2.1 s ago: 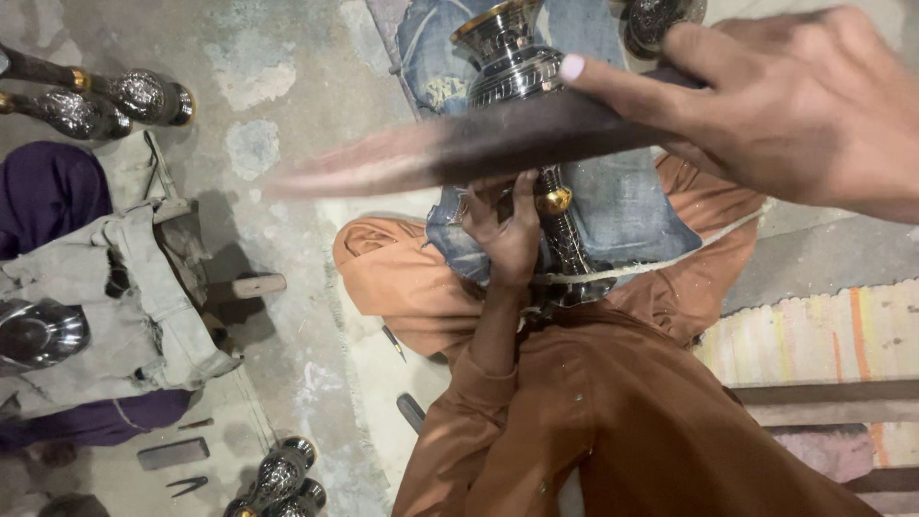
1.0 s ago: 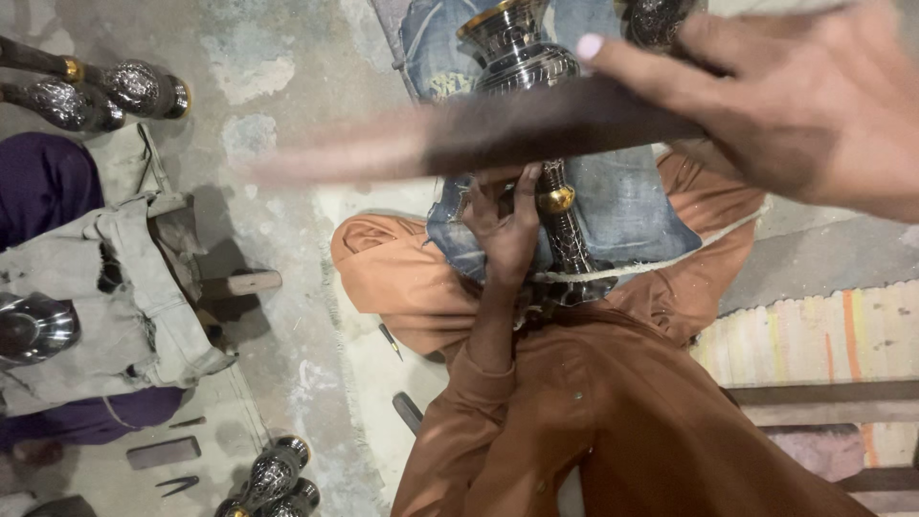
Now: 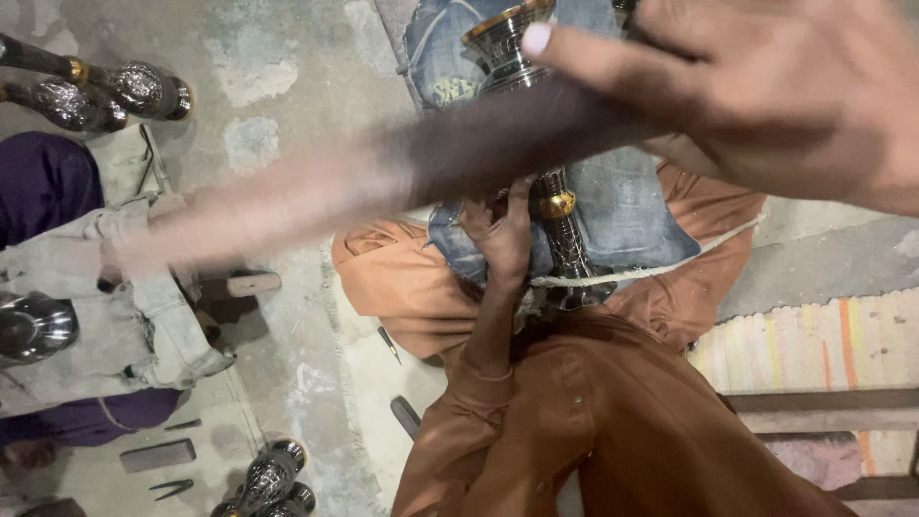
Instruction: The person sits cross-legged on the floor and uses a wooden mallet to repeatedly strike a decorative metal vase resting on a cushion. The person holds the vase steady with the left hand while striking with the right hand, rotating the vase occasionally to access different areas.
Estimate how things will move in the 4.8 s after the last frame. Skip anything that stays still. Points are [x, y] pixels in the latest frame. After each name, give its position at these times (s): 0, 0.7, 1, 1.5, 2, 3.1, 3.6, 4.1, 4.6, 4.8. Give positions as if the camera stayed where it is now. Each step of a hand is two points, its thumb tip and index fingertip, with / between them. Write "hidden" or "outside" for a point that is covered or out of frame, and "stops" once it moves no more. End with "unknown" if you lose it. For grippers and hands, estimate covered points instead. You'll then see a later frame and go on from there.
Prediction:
dark wooden mallet stick: [445, 161] [702, 94] [692, 122] [693, 127] [720, 130] [727, 144] [698, 104] [693, 116] [642, 141] [638, 139]
small metal chisel: hidden [392, 240] [374, 280] [380, 111] [438, 16] [550, 148] [560, 154] [556, 153] [553, 165] [552, 166]
left hand: [522, 174]/[507, 163] [384, 223]/[356, 220] [379, 257]/[356, 247] [414, 122]/[384, 81] [474, 32]/outside [557, 173]/[564, 129] [563, 177]/[568, 138] [557, 177]/[559, 141] [556, 181]/[561, 154] [553, 180]/[560, 155]
right hand: [638, 115]/[557, 72] [739, 198]/[758, 126] [695, 225]/[707, 191] [676, 237]/[690, 211] [691, 239]/[706, 229] [725, 239]/[757, 177] [784, 183]/[792, 139] [742, 182]/[745, 122] [748, 183]/[760, 121] [747, 185]/[752, 126]

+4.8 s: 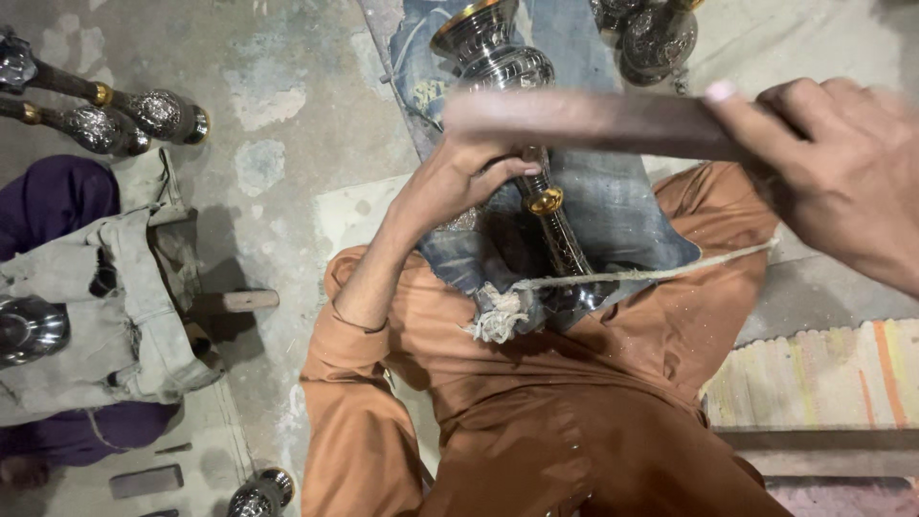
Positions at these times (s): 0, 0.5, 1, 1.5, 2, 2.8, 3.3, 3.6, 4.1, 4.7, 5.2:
dark wooden mallet stick: [617, 124] [624, 136] [636, 97] [772, 89] [642, 92] [722, 54] [670, 74] [615, 117] [718, 73] [715, 56] [647, 108]
small metal chisel: [528, 154] [534, 145] [540, 135] [546, 128] [548, 131] [539, 126] [535, 131] [538, 133] [542, 136] [554, 113] [540, 116]
left hand: [531, 169]/[536, 142] [532, 169]/[543, 146] [541, 159]/[546, 124] [541, 157]/[548, 113] [545, 156]/[554, 110] [537, 155]/[539, 123] [534, 158]/[540, 121] [534, 161]/[541, 126] [536, 162]/[545, 135] [550, 145]/[560, 101] [546, 140]/[552, 101]
right hand: [738, 168]/[734, 98] [723, 171]/[726, 95] [775, 152]/[792, 79] [729, 136]/[755, 70] [731, 155]/[738, 92] [722, 147]/[734, 80] [697, 138]/[699, 51] [719, 152]/[740, 68] [731, 152]/[733, 97] [728, 139]/[780, 68] [710, 164]/[731, 85]

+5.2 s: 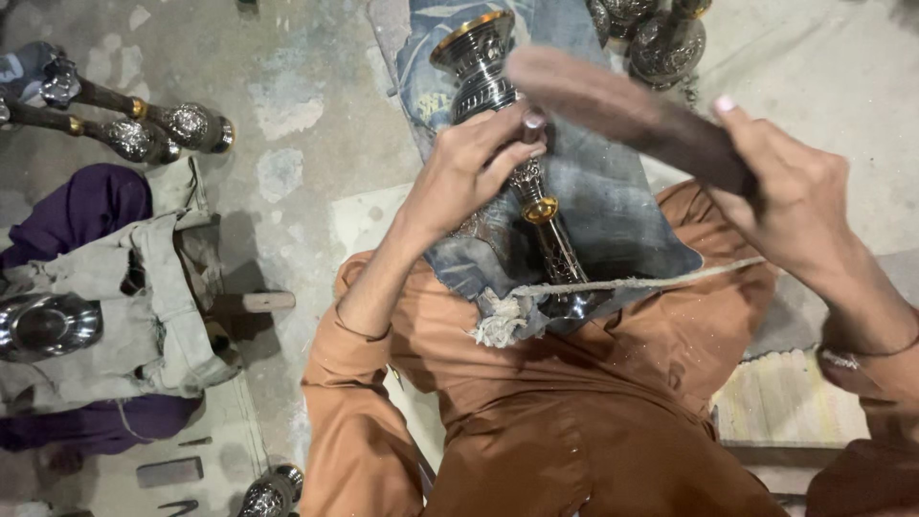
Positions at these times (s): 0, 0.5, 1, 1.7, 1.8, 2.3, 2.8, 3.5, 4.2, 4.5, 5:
dark wooden mallet stick: [639, 119] [804, 73] [695, 89] [635, 113] [675, 113] [663, 113] [657, 100] [681, 76] [656, 88] [671, 67] [678, 84]
small metal chisel: [531, 128] [543, 129] [544, 131] [546, 138] [546, 139] [551, 140] [542, 127] [541, 119] [532, 127] stops
right hand: [705, 173]/[718, 97] [734, 134]/[806, 70] [694, 149]/[727, 68] [713, 159]/[701, 93] [711, 158]/[707, 95] [696, 159]/[721, 100] [733, 157]/[751, 92] [752, 131]/[807, 49] [733, 150]/[758, 83] [719, 134]/[787, 71] [671, 140]/[710, 69]

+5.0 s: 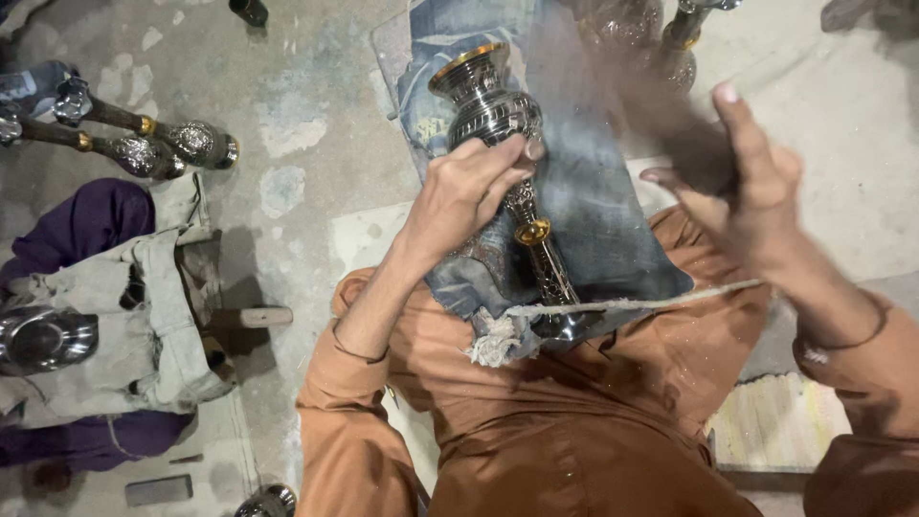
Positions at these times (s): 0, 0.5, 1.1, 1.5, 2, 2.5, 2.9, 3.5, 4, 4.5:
dark wooden mallet stick: [663, 115] [603, 145] [638, 137] [650, 143] [649, 102] [829, 96] [601, 146] [664, 140] [638, 150] [788, 116]
left hand: [521, 175]/[525, 153] [522, 174]/[523, 153] [530, 175]/[537, 152] [523, 179]/[526, 163] [528, 171]/[529, 140] [525, 170]/[522, 142] [523, 170]/[522, 149] [525, 168]/[528, 133] [529, 169]/[547, 149] [526, 171]/[534, 152]
right hand: [659, 167]/[692, 102] [653, 170]/[698, 104] [656, 179]/[699, 106] [666, 188]/[702, 126] [719, 159]/[767, 82] [727, 156]/[830, 74] [701, 174]/[731, 124] [671, 204]/[724, 146] [697, 199]/[720, 146] [680, 183]/[744, 128]

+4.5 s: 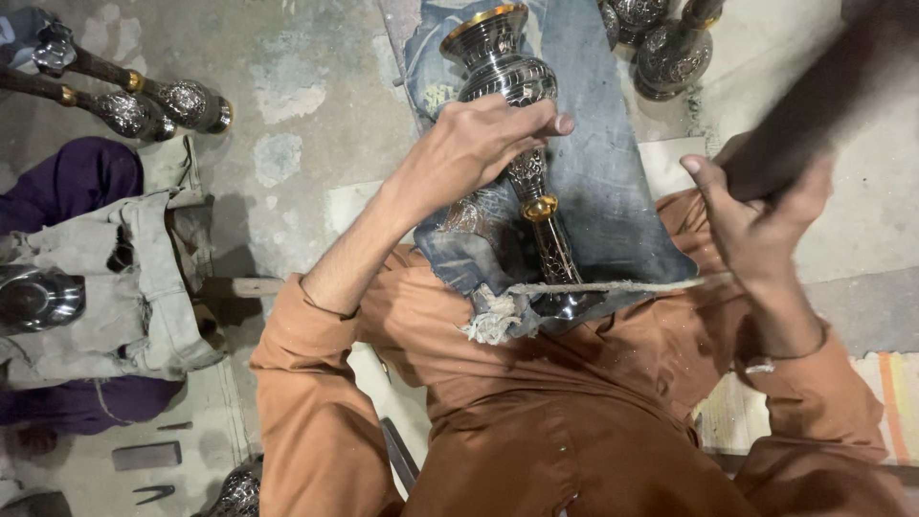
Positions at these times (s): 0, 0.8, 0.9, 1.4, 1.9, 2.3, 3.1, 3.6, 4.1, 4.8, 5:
dark wooden mallet stick: [818, 98] [626, 136] [772, 97] [621, 148] [654, 138] [848, 100] [648, 123] [738, 122] [719, 130] [628, 124] [677, 130]
left hand: [539, 145]/[550, 124] [533, 149]/[537, 131] [535, 148]/[545, 129] [528, 150]/[548, 126] [541, 143]/[551, 115] [542, 139]/[554, 114] [545, 135]/[563, 108] [540, 137]/[554, 112] [538, 139]/[555, 111] [534, 141]/[546, 119] [531, 143]/[559, 115]
right hand: [697, 165]/[771, 107] [686, 171]/[734, 128] [685, 173]/[743, 124] [684, 183]/[731, 140] [705, 187]/[736, 138] [729, 164]/[805, 111] [703, 179]/[737, 122] [690, 157]/[738, 118] [684, 158]/[744, 101] [694, 166]/[741, 124] [684, 169]/[731, 120]

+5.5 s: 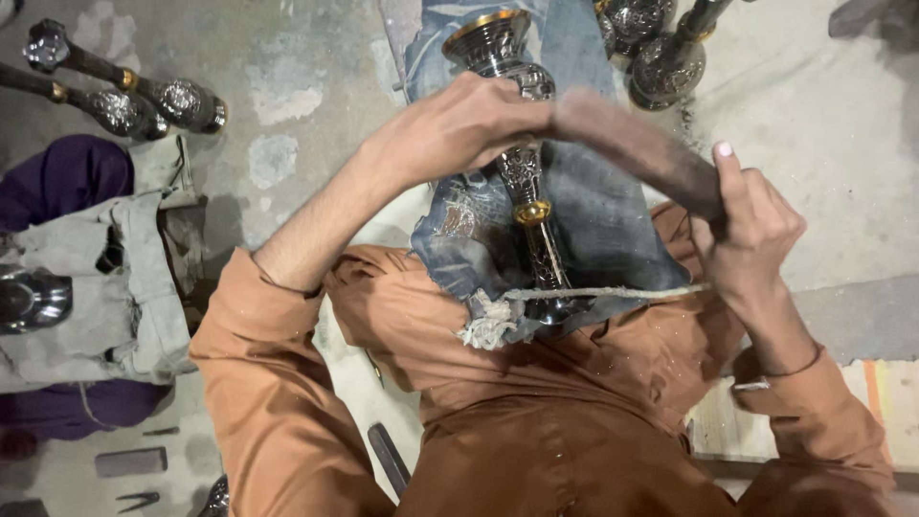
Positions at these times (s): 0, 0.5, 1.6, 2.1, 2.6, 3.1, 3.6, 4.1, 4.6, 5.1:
dark wooden mallet stick: [643, 154] [791, 130] [706, 105] [623, 109] [632, 110] [647, 113] [650, 128] [661, 123] [798, 114] [731, 97]
small metal chisel: [546, 129] [563, 115] [555, 98] [555, 101] [555, 105] [554, 108] [561, 102] [568, 97] [569, 89] [549, 59]
left hand: [543, 143]/[562, 121] [542, 140]/[561, 110] [541, 125]/[565, 89] [537, 131]/[555, 104] [536, 131]/[555, 102] [535, 130]/[548, 101] [533, 127]/[556, 97] [547, 122]/[571, 87] [547, 117]/[574, 80] [534, 85]/[552, 62]
right hand: [689, 196]/[729, 151] [715, 178]/[767, 132] [703, 155]/[790, 84] [691, 158]/[738, 107] [688, 150]/[741, 105] [682, 157]/[744, 105] [691, 174]/[750, 121] [691, 182]/[734, 129] [726, 161]/[791, 111] [713, 168]/[759, 122]

